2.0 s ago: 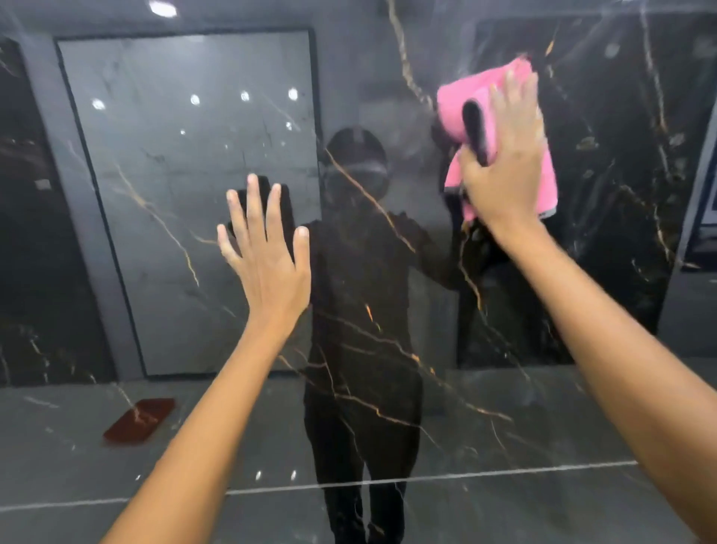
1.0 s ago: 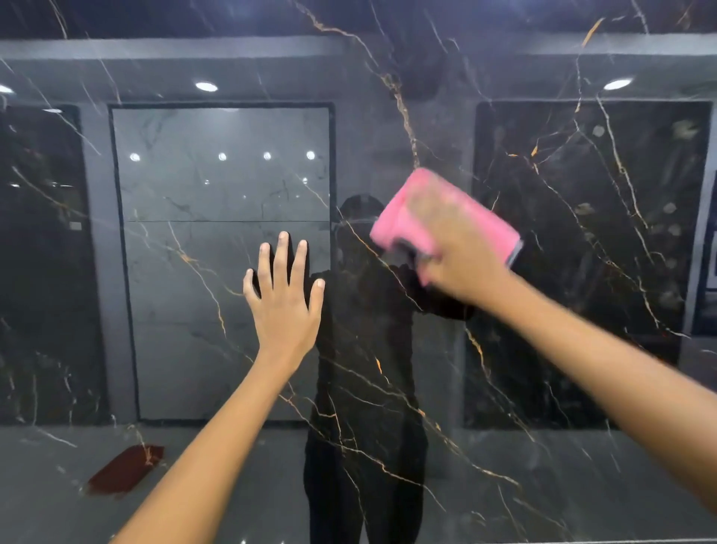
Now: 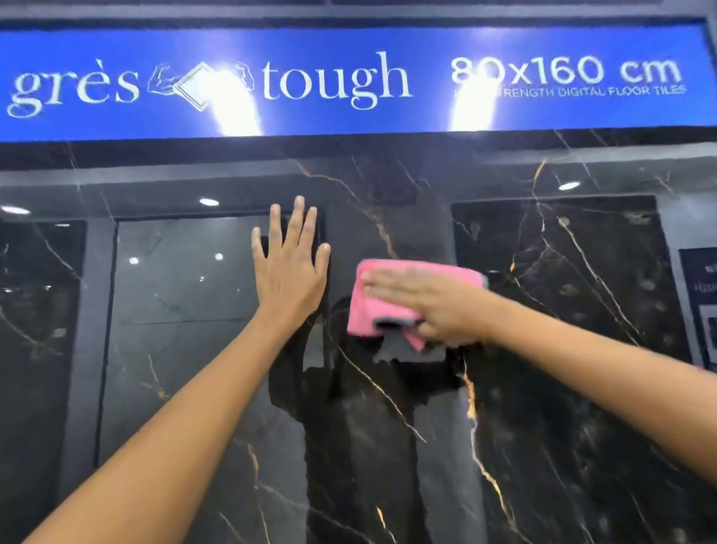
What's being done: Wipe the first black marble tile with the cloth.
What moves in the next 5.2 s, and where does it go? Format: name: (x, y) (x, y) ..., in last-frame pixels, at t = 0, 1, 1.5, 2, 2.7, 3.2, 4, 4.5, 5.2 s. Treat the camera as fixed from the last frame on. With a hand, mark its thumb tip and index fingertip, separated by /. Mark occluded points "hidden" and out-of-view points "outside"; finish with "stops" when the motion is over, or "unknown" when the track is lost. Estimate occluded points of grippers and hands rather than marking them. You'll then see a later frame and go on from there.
pink microfiber cloth: (412, 301) (454, 160) (505, 162) (542, 215) (458, 402) (425, 493) (445, 363) (442, 449) outside
left hand: (321, 243)/(308, 208) (311, 248)/(299, 213) (317, 249)/(303, 217) (350, 305)/(333, 269) (340, 356)/(324, 318) (302, 472)/(279, 428) (300, 477)/(283, 432) outside/(282, 513) outside
right hand: (413, 328)/(367, 307) (439, 165)/(430, 133) (482, 167)/(502, 130) (518, 224)/(527, 176) (459, 432)/(414, 396) (438, 528)/(372, 488) (439, 403)/(404, 342) (434, 498)/(396, 439) outside

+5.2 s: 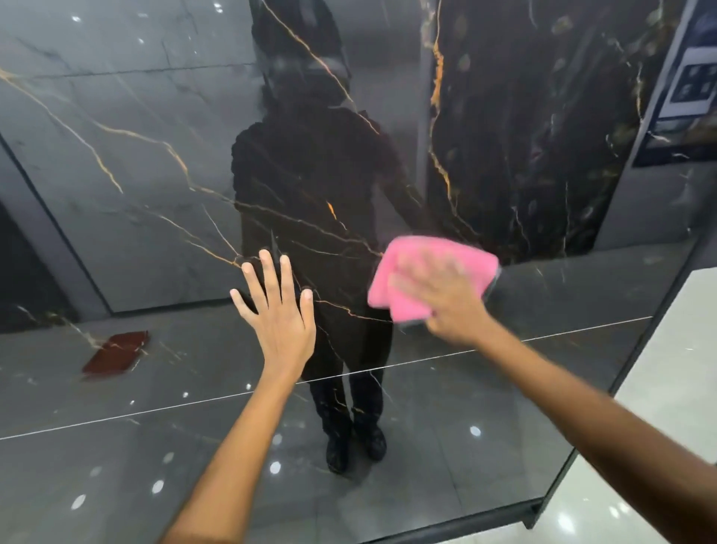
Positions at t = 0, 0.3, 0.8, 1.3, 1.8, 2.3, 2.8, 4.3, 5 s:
pink microfiber cloth: (431, 277) (456, 230) (485, 243) (538, 282) (558, 307) (611, 107) (605, 57) outside outside
left hand: (300, 289)/(273, 253) (317, 292)/(298, 255) (346, 317)/(338, 280) (347, 316)/(338, 281) (349, 314)/(338, 281) (397, 237)/(380, 197) (396, 241)/(376, 204) (362, 111)/(335, 58) outside
right hand: (416, 302)/(385, 276) (444, 244)/(411, 219) (475, 269)/(448, 232) (515, 297)/(558, 278) (549, 302)/(585, 313) (555, 146)/(587, 83) (560, 82)/(587, 10) outside (514, 25)/outside

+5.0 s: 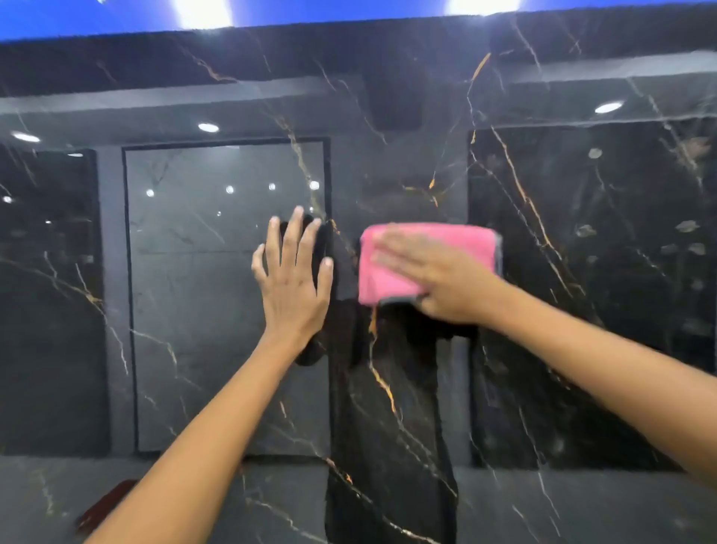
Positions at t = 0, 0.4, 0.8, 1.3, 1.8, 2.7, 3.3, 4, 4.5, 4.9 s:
pink microfiber cloth: (429, 264) (436, 221) (427, 159) (405, 99) (460, 78) (489, 109) (577, 114) (527, 318) (478, 307) (556, 259)
left hand: (323, 258)/(315, 223) (348, 176)/(334, 141) (345, 172)/(330, 139) (350, 165)/(329, 127) (353, 158)/(330, 127) (407, 174)/(386, 134) (395, 204)/(378, 166) (387, 313)/(373, 276) (384, 316)/(371, 278) (396, 388)/(380, 347)
right hand: (423, 287)/(381, 248) (433, 251)/(391, 209) (417, 197)/(382, 144) (408, 99)/(400, 41) (440, 92)/(445, 21) (485, 117)/(485, 55) (533, 140)/(547, 78) (502, 348)/(487, 293) (466, 363)/(435, 313) (523, 316)/(517, 257)

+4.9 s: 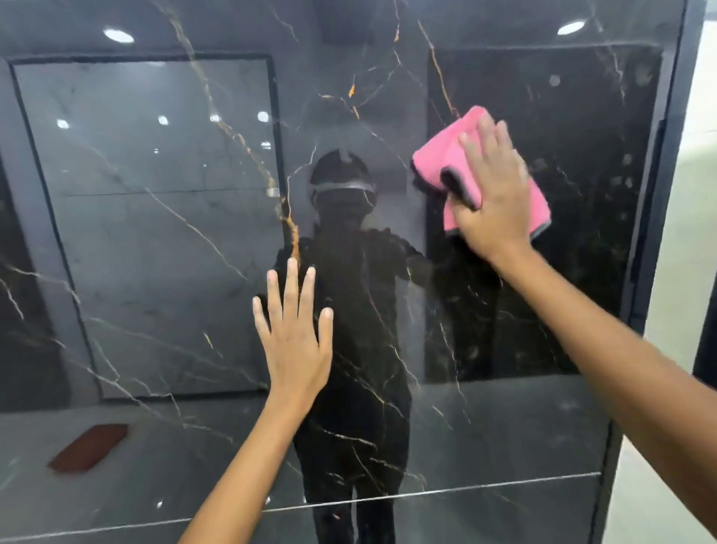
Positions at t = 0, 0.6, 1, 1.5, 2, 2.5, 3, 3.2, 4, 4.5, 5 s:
pink microfiber cloth: (481, 175) (403, 367) (494, 271) (449, 317) (414, 369) (452, 381) (480, 320) (487, 452) (533, 338) (502, 406) (576, 343)
left hand: (322, 312)/(306, 273) (317, 357)/(305, 321) (323, 364)/(307, 329) (320, 372)/(306, 334) (321, 425)/(311, 388) (323, 425)/(313, 387) (373, 410)/(361, 372) (401, 416)/(389, 380) (424, 408)/(402, 376) (422, 410)/(404, 377) (472, 392)/(460, 355)
right hand: (447, 236)/(443, 174) (412, 405)/(363, 381) (466, 323)/(468, 266) (435, 342)/(420, 290) (410, 416)/(371, 375) (443, 411)/(427, 359) (458, 356)/(447, 318) (492, 447)/(441, 432) (524, 383)/(498, 345) (504, 421)/(462, 389) (549, 394)/(542, 347)

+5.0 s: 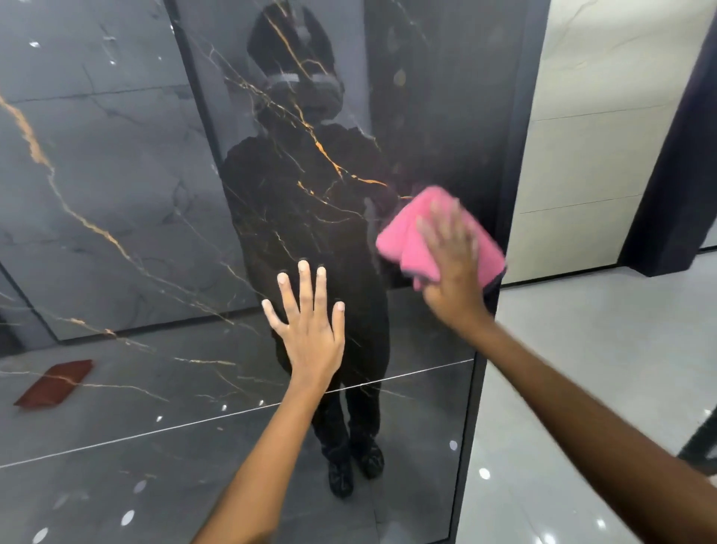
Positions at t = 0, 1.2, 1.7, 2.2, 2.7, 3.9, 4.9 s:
pink microfiber cloth: (440, 241) (430, 270) (425, 225) (393, 221) (385, 55) outside outside
left hand: (334, 303)/(312, 267) (291, 240)/(263, 204) (272, 214)/(238, 170) (272, 215)/(240, 171) (206, 90)/(155, 22) outside outside
right hand: (414, 297)/(403, 250) (433, 258)/(395, 222) (423, 239)/(378, 211) (395, 206)/(343, 171) (385, 101)/(325, 29) outside outside

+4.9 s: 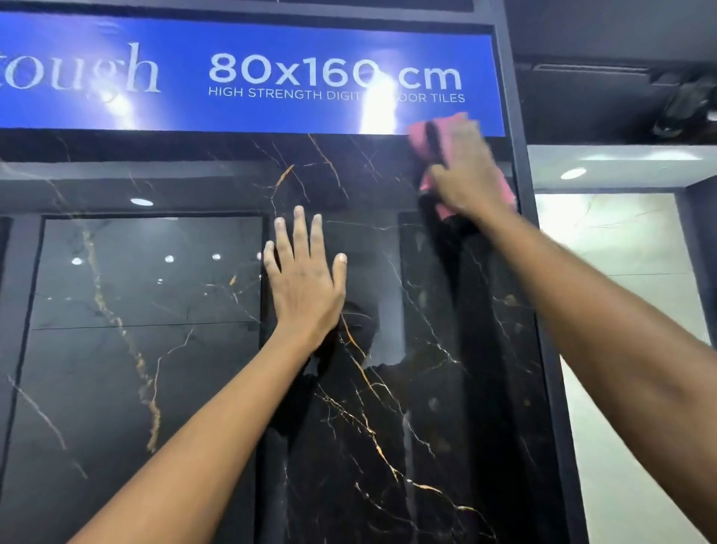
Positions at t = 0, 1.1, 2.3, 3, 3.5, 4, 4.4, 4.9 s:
pink microfiber cloth: (460, 168) outside outside hidden hidden hidden hidden hidden
left hand: (338, 255)/(312, 219) outside outside unknown
right hand: (436, 171)/(453, 126) outside/(515, 492) outside unknown

